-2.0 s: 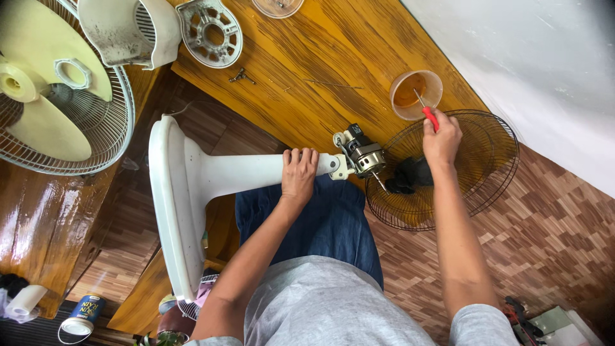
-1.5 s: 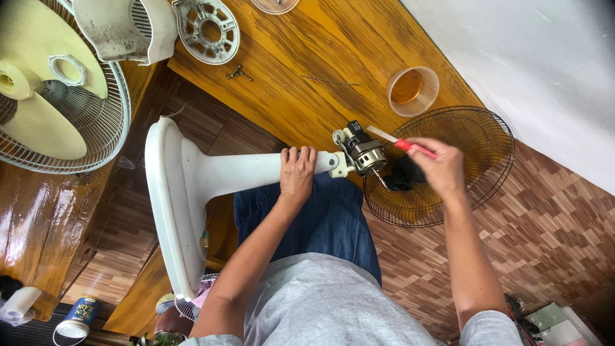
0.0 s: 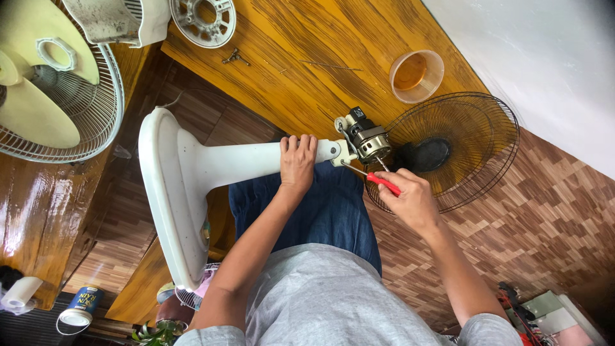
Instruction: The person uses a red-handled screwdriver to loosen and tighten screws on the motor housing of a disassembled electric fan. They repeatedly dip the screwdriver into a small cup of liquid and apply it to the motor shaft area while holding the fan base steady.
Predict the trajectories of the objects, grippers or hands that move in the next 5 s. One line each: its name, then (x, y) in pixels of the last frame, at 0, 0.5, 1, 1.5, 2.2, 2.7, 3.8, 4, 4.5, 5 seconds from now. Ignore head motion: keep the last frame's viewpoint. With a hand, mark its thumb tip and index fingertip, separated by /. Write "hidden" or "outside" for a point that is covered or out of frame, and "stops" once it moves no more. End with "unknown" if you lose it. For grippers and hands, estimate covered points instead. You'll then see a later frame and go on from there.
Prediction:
red-handled screwdriver: (371, 177) (372, 177) (379, 173) (380, 173) (447, 115) (439, 90) (437, 91) (444, 99) (377, 168) (366, 164)
white fan stand with exposed motor: (235, 162) (236, 163) (235, 165) (235, 166) (226, 166) (230, 177) (229, 192) (228, 191) (232, 191) (233, 193)
left hand: (309, 152)/(311, 136) (308, 153)/(311, 137) (307, 154)/(310, 137) (306, 155)/(309, 137) (291, 156)/(297, 139) (291, 162)/(292, 142) (289, 170)/(286, 150) stops
right hand: (379, 187)/(377, 171) (381, 188)/(378, 171) (388, 185)/(387, 170) (387, 185)/(386, 171) (451, 126)/(459, 115) (436, 103)/(445, 90) (436, 100)/(445, 90) (448, 113)/(450, 105) (387, 180)/(388, 167) (372, 176)/(374, 162)

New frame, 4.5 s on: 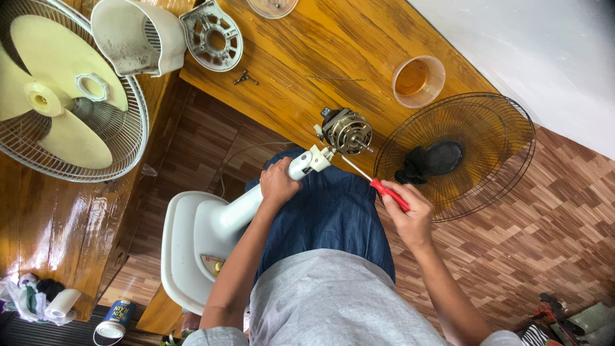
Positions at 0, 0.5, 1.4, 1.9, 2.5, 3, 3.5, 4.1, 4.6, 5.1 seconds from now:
red-handled screwdriver: (375, 183) (362, 179) (363, 180) (360, 178) (356, 175) (357, 177) (363, 178) (409, 158) (426, 103) (403, 163)
right hand: (385, 195)/(386, 181) (370, 192)/(371, 177) (371, 192)/(372, 177) (369, 191)/(369, 177) (365, 190)/(366, 175) (365, 190)/(365, 175) (371, 190)/(372, 176) (436, 160)/(431, 154) (428, 114)/(436, 106) (422, 174)/(418, 167)

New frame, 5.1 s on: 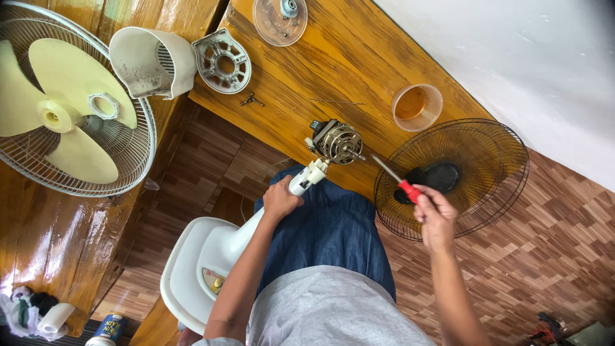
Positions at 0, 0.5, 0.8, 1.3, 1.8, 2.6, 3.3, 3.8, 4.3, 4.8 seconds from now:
red-handled screwdriver: (404, 184) (382, 178) (383, 183) (359, 193) (350, 193) (428, 113) (405, 171) (392, 184) (388, 187) (414, 176)
white fan stand with exposed motor: (246, 233) (247, 234) (247, 236) (250, 236) (250, 236) (246, 233) (243, 225) stops
left hand: (300, 202)/(296, 183) (301, 204)/(299, 184) (303, 205)/(301, 186) (303, 205)/(302, 186) (305, 204)/(301, 187) (302, 201)/(295, 184) (297, 192)/(292, 181) stops
right hand: (422, 195)/(418, 187) (400, 189)/(395, 181) (400, 195)/(395, 187) (370, 205)/(373, 193) (356, 210)/(359, 197) (431, 122)/(437, 115) (422, 181)/(420, 170) (406, 193)/(406, 180) (397, 197)/(399, 184) (415, 197)/(406, 185)

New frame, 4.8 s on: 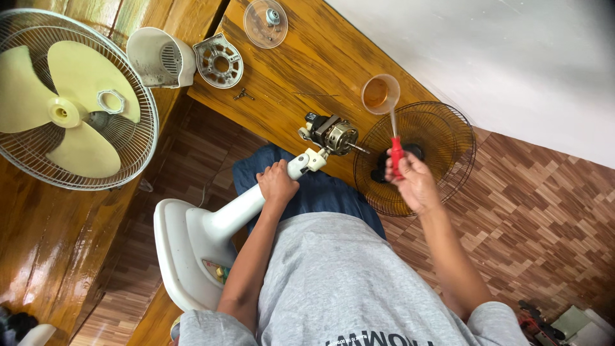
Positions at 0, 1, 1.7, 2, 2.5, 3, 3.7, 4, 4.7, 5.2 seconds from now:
red-handled screwdriver: (396, 143) (365, 139) (367, 140) (374, 139) (365, 144) (364, 159) (377, 151) (384, 154) (380, 158) (379, 159)
white fan stand with exposed motor: (237, 211) (241, 217) (241, 216) (241, 214) (241, 215) (241, 214) (238, 211) (236, 207) (231, 200) (235, 205)
right hand: (400, 160)/(390, 153) (362, 143)/(373, 149) (363, 152)/(376, 155) (365, 152)/(370, 160) (364, 156)/(375, 155) (371, 159)/(379, 163) (366, 161)/(373, 167) (371, 164)/(372, 169) (368, 170)/(371, 175) (367, 172)/(369, 176)

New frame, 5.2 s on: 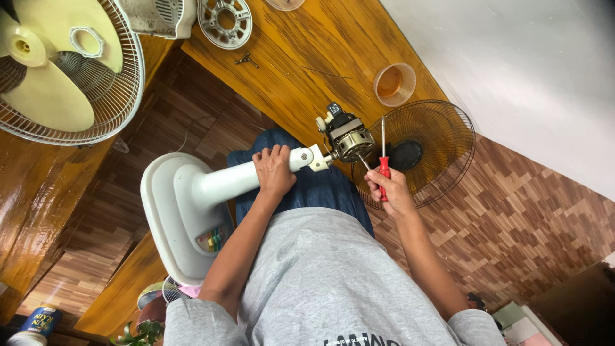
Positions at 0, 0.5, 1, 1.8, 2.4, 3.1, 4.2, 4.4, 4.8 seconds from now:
red-handled screwdriver: (384, 161) (379, 158) (375, 153) (359, 139) (373, 136) (395, 110) (365, 131) (350, 134) (349, 132)
white fan stand with exposed motor: (225, 184) (216, 180) (217, 180) (206, 187) (204, 186) (197, 175) (195, 170) stops
left hand: (287, 171)/(287, 156) (286, 170)/(286, 157) (285, 167)/(285, 154) (272, 163)/(269, 151) (274, 162)/(270, 151) (275, 156)/(271, 148) (272, 152)/(268, 144) stops
right hand: (370, 171)/(370, 176) (367, 168)/(369, 174) (363, 163)/(365, 168) (348, 149)/(350, 154) (365, 141)/(375, 148) (394, 124)/(399, 111) (381, 136)/(368, 128) (364, 141)/(356, 132) (356, 128)/(350, 127)

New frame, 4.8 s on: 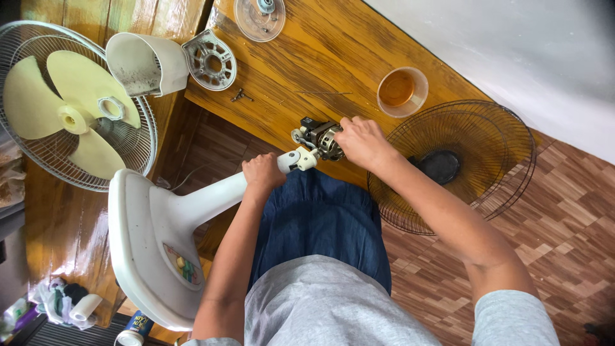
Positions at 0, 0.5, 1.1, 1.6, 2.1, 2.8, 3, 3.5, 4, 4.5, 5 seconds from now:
red-handled screwdriver: (342, 145) (340, 143) (338, 141) (335, 138) (407, 100) (399, 111) (405, 123) (353, 142) (339, 139) (337, 139) (334, 139)
right hand: (345, 140)/(340, 140) (345, 143)/(338, 144) (342, 145)/(350, 150) (335, 140)/(348, 142) (408, 105)/(417, 103) (401, 118)/(408, 108) (411, 131)/(415, 121) (359, 146)/(359, 137) (344, 144)/(349, 143) (333, 157)/(338, 159) (335, 143)/(345, 148)

